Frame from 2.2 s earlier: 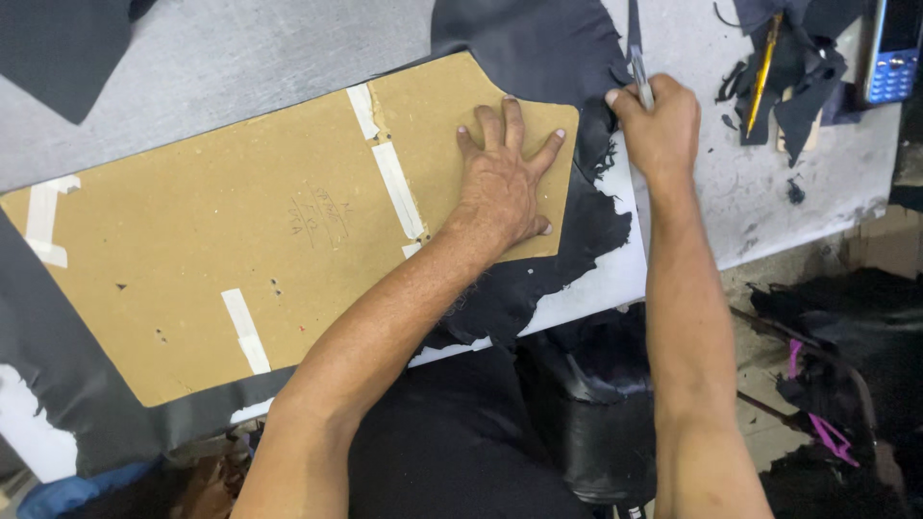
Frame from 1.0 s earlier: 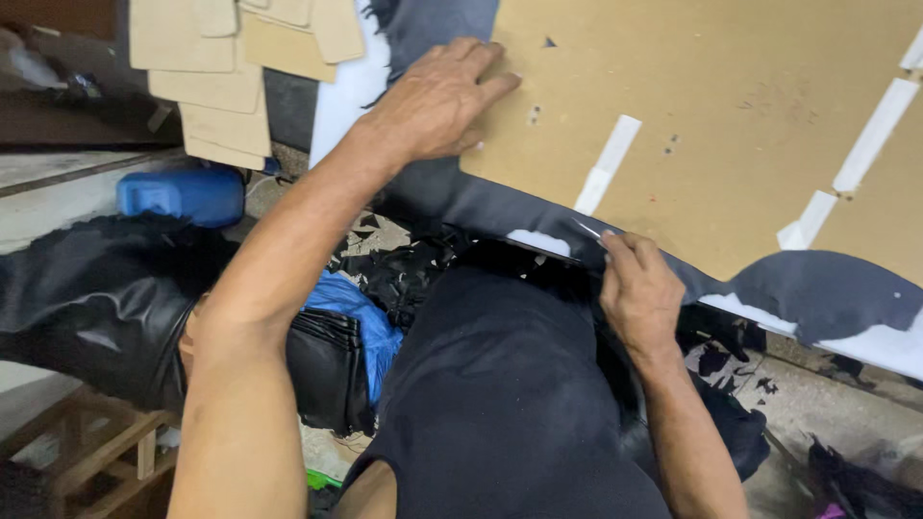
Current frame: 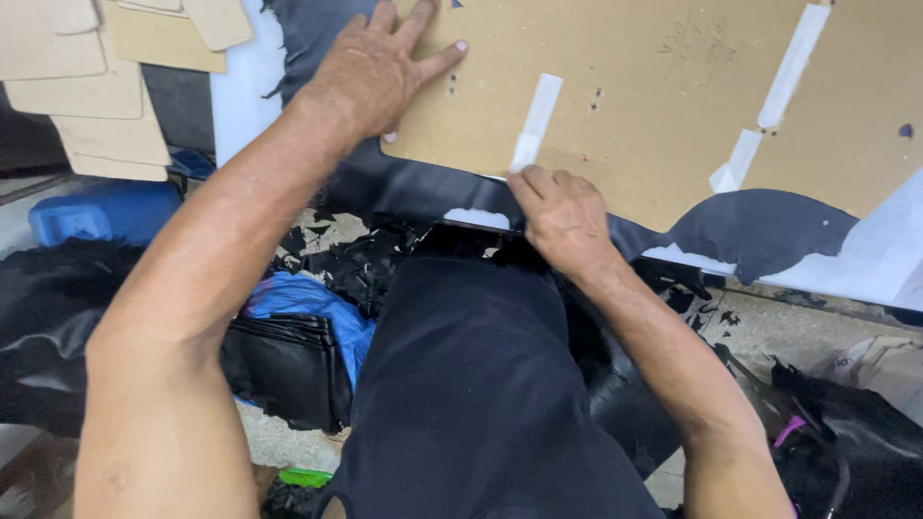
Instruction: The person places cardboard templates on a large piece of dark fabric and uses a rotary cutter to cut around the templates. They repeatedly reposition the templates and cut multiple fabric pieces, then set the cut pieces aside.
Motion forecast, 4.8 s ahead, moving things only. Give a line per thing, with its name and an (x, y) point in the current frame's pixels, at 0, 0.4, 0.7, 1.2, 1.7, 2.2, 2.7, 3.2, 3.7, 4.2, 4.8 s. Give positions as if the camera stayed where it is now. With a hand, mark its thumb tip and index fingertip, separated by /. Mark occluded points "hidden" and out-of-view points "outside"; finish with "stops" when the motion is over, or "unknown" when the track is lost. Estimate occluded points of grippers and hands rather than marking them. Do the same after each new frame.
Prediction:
large taped cardboard template: (663, 72) (663, 72) (663, 72) (663, 72) (663, 72) (663, 72) (663, 72) (663, 72) (663, 72) (663, 72) (584, 39)
silver cutting knife: (508, 180) (697, 242) (680, 203) (698, 174) (769, 188) (823, 244) (841, 264) (880, 278) (793, 342) (891, 113) (891, 113)
rounded black leather offcut: (757, 231) (757, 231) (757, 231) (757, 231) (757, 231) (757, 231) (763, 237) (794, 246) hidden hidden hidden
left hand: (386, 137)/(460, 48) (380, 94)/(430, 29) (591, 185)/(620, 104) (590, 170)/(649, 102) (588, 203)/(650, 107) (590, 211)/(655, 105) (603, 210)/(659, 102) (614, 216)/(666, 109) (622, 214)/(677, 106) (516, 174)/(546, 46) (391, 87)/(357, 1)
right hand: (534, 209)/(514, 178) (712, 266)/(703, 247) (700, 214)/(682, 201) (692, 202)/(660, 181) (784, 217)/(765, 189) (775, 242)/(795, 236) (799, 255)/(811, 270) (810, 264)/(826, 268) (764, 349)/(771, 335) (696, 161)/(716, 138) (670, 209)/(692, 198)

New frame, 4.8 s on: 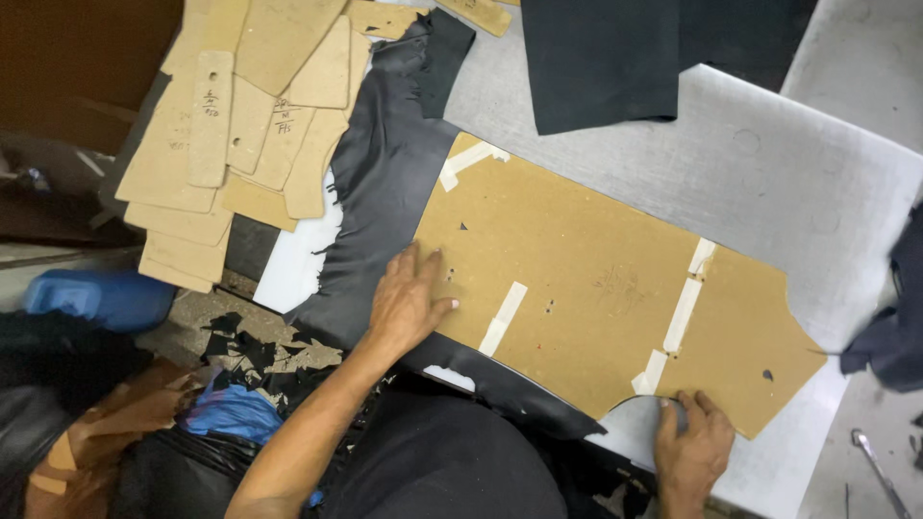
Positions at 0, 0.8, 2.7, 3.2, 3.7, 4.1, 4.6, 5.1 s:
large taped cardboard template: (598, 281) (580, 253) (617, 473) stops
dark gray matte leather panel: (603, 61) (603, 61) (603, 61) (535, 39) (463, 17) (332, 105) (322, 75) (508, 129)
left hand: (456, 304)/(437, 249) (476, 234)/(487, 206) (464, 84)/(437, 62) unknown
right hand: (672, 398)/(688, 390) (767, 427)/(770, 425) (547, 287)/(598, 259) (552, 229)/(602, 203) (548, 251)/(571, 229) (513, 239)/(513, 224) (484, 62)/(473, 54) (751, 118)/(755, 102)

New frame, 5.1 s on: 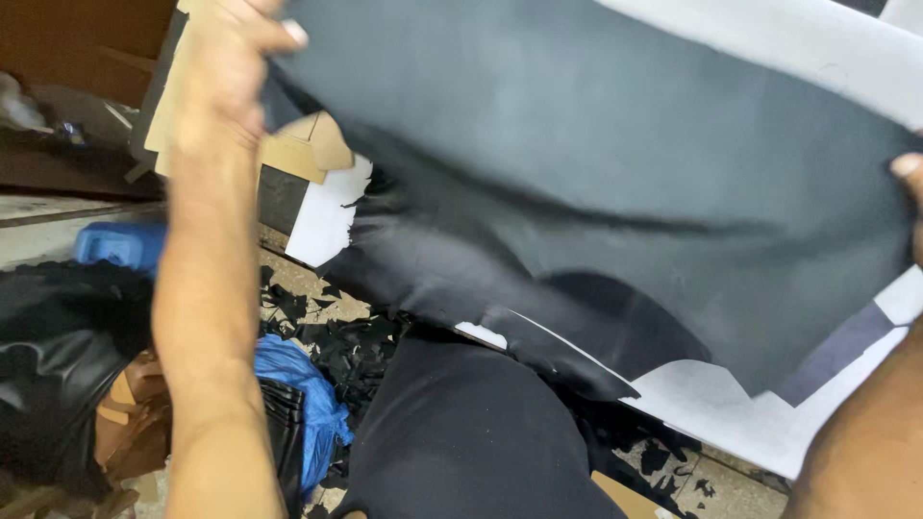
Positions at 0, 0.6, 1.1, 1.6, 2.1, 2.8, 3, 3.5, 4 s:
smooth black leather panel: (620, 310) (620, 310) (620, 310) (689, 244) (644, 255) outside outside stops
dark gray matte leather panel: (591, 166) (655, 243) (577, 203) (675, 236) (628, 253) outside outside stops
ragged black leather scrap: outside outside outside outside outside outside outside (646, 260) (600, 245)
left hand: (330, 78)/(342, 25) (465, 216)/(472, 189) (423, 172)/(407, 152) (645, 233)/(655, 192) (644, 261)/(632, 235) outside (859, 50)/outside (467, 201)/(536, 202) (459, 242)/(453, 206)
right hand: (868, 171)/(877, 152) (761, 285)/(792, 270) (732, 305)/(776, 285) (802, 318)/(816, 323) (720, 314)/(744, 291) outside outside (599, 331)/(588, 307) (704, 222)/(735, 211)

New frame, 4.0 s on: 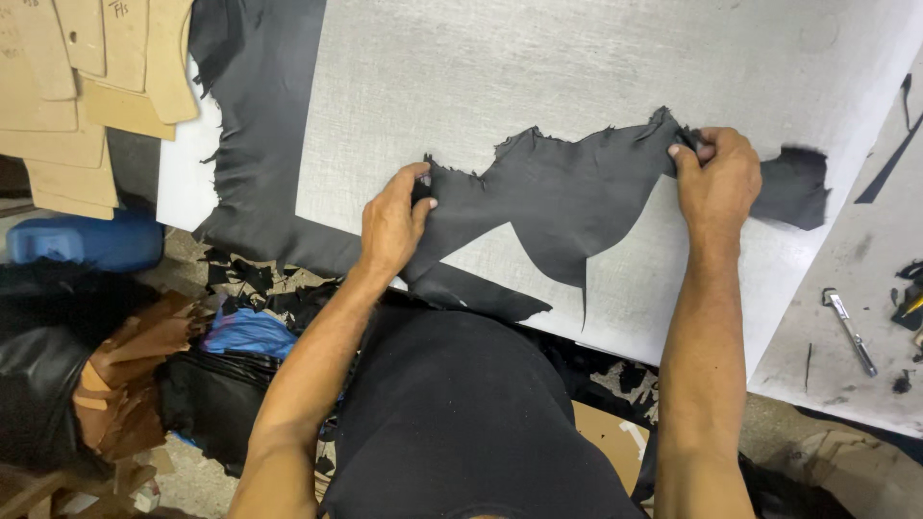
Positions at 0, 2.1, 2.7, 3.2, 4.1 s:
ragged black leather scrap: (577, 195) (580, 237) (583, 263) stops
narrow cardboard strip template: hidden (80, 13) outside outside (581, 242)
left hand: (431, 200)/(420, 163) (436, 242)/(432, 185) (164, 52)/(126, 35) outside (512, 283)/(507, 223)

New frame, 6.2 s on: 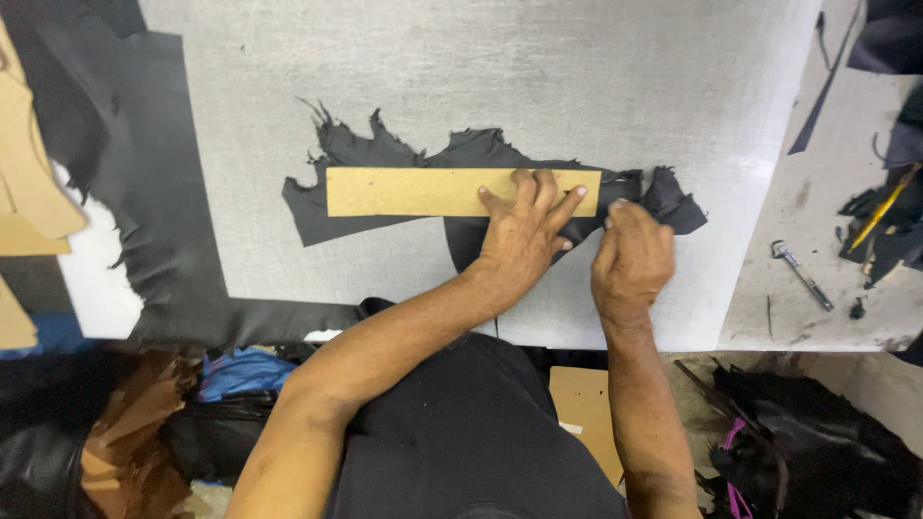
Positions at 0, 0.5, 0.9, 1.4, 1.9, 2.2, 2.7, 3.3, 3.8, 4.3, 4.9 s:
silver cutting knife: (802, 275) (802, 275) (802, 275) (802, 275) (802, 275) (817, 229) (348, 128) (296, 87) (294, 137) (562, 164) (593, 187)
narrow cardboard strip template: (461, 192) (474, 182) (467, 178) (440, 178) stops
left hand: (569, 246)/(582, 184) (415, 258)/(383, 191) (423, 260)/(394, 191) (411, 258)/(388, 192) (417, 241)/(399, 178) (404, 239)/(383, 177) (428, 245)/(407, 176) (424, 246)/(403, 173) (426, 247)/(408, 200) (416, 251)/(413, 196) (548, 239)/(571, 187)
right hand: (618, 207)/(624, 191) (576, 213)/(585, 199) (577, 210)/(585, 197) (559, 207)/(571, 193) (754, 243)/(775, 227) (775, 247)/(781, 227) (374, 167)/(336, 150) (326, 139)/(302, 143) (341, 151)/(312, 129) (591, 176)/(560, 155) (588, 203)/(594, 184)

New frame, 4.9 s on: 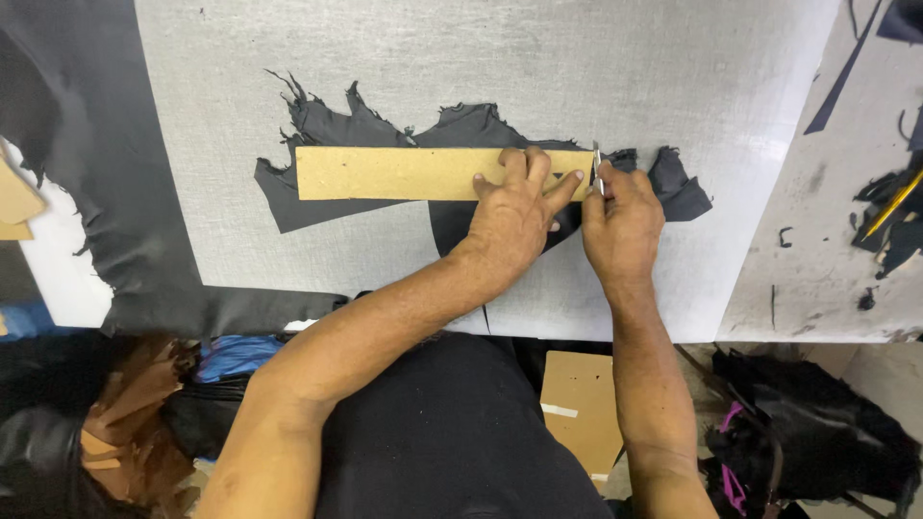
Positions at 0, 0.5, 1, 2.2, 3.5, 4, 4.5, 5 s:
silver cutting knife: (598, 170) (607, 237) (631, 302) (532, 206) (820, 142) (698, 179) (584, 214) (476, 246)
rectangular black leather strip: hidden hidden hidden hidden (687, 96) (723, 70) (762, 43) (762, 43)
left hand: (550, 227)/(574, 170) (538, 218)/(564, 167) (376, 165)/(400, 155) (333, 155)/(405, 149) (498, 121)/(506, 118) (399, 111)/(401, 97) (418, 197)/(405, 192) (432, 246)/(422, 199)
right hand: (594, 187)/(600, 166) (625, 249)/(619, 240) (651, 314)/(654, 302) (534, 219)/(493, 189) (770, 116)/(804, 106) unknown

